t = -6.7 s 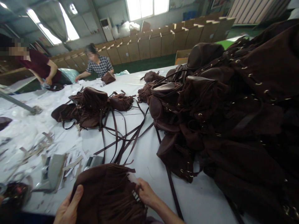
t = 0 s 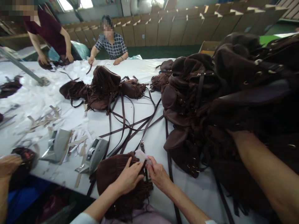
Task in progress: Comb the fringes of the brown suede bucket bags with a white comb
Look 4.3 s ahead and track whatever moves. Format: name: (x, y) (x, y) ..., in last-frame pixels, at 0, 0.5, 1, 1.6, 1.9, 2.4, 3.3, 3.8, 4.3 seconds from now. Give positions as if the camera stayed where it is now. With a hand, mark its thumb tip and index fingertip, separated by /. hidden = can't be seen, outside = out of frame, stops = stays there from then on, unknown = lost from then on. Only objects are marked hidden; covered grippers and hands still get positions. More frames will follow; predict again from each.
brown suede fringed bucket bag: (121, 184) (126, 181) (132, 171) (131, 169) (133, 167) (123, 160) (133, 155) (138, 156) (136, 157)
white plastic comb: (143, 157) (164, 151) (155, 170) (140, 164) (156, 164) (156, 147) (153, 146) (166, 145) (162, 157)
left hand: (141, 172)/(143, 167) (144, 183)/(143, 193) (144, 166)/(145, 169) (136, 175)/(137, 167) (121, 170)/(124, 173) (106, 151)/(101, 159) (128, 155)/(128, 150) (131, 165)/(132, 167) (121, 157)/(125, 161)
right hand: (149, 162)/(146, 158) (163, 157)/(160, 151) (146, 163)/(146, 163) (140, 169)/(142, 166) (148, 152)/(149, 156) (147, 147)/(149, 149) (144, 146)/(147, 146) (156, 143)/(159, 143) (154, 152)/(158, 153)

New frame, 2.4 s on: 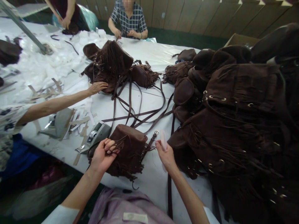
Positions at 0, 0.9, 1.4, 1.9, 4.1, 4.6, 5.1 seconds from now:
brown suede fringed bucket bag: (127, 151) (139, 148) (143, 150) (140, 150) hidden (145, 154) (134, 158)
white plastic comb: (164, 144) (162, 143) (175, 145) (168, 154) (146, 172) (173, 179) (154, 168)
left hand: (110, 139)/(105, 146) (133, 147)/(133, 142) (134, 157)/(135, 159) (124, 146)/(127, 150) unknown
right hand: (154, 143)/(155, 144) (153, 142)/(154, 141) (165, 140)/(167, 140) (160, 148)/(162, 149) (141, 173)/(139, 168) (169, 179)/(166, 176) (151, 166)/(147, 167)

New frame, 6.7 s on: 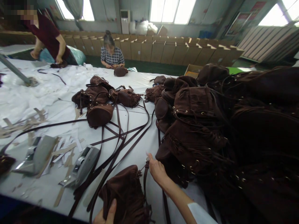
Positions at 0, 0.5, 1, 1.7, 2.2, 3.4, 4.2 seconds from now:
brown suede fringed bucket bag: hidden (126, 194) (127, 192) (129, 186) (125, 186) (124, 187) (124, 189)
white plastic comb: (149, 156) (147, 152) (145, 159) (151, 154) (137, 187) (143, 206) hidden
right hand: (153, 162)/(149, 154) (149, 157)/(145, 148) (145, 162)/(144, 161) (154, 156)/(149, 158) (135, 198)/(134, 193) (148, 190)/(144, 189) (152, 178)/(148, 169)

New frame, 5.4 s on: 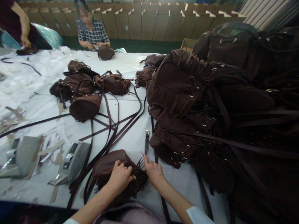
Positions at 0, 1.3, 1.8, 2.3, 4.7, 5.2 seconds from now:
brown suede fringed bucket bag: (117, 177) (118, 168) (118, 168) (112, 173) (113, 180) (113, 177)
white plastic comb: (143, 159) hidden (144, 164) (135, 163) (145, 147) (135, 182)
left hand: (134, 174)/(131, 173) (142, 163)/(137, 159) (136, 166)/(139, 166) (133, 163)/(131, 169) (121, 167)/(126, 166) (120, 161)/(124, 161)
right hand: (149, 163)/(145, 153) (162, 166)/(156, 155) (153, 175)/(146, 164) (142, 172)/(137, 162) (148, 156)/(146, 150) (137, 194)/(130, 184)

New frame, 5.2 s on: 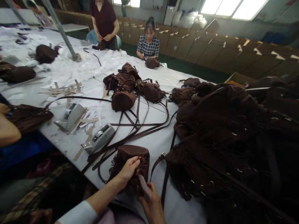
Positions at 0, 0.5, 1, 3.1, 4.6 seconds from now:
brown suede fringed bucket bag: (132, 169) (132, 167) (131, 169) (112, 184) (120, 139)
white plastic comb: (144, 186) (147, 185) (147, 183) (136, 183) (171, 190)
left hand: (143, 159)/(143, 161) (144, 160)/(145, 162) (141, 161)/(142, 163) (100, 181)/(101, 175) (121, 141)/(123, 139)
right hand: (143, 198)/(139, 184) (142, 193)/(141, 188) (141, 187)/(141, 190) (130, 190)/(132, 193) (167, 187)/(168, 184)

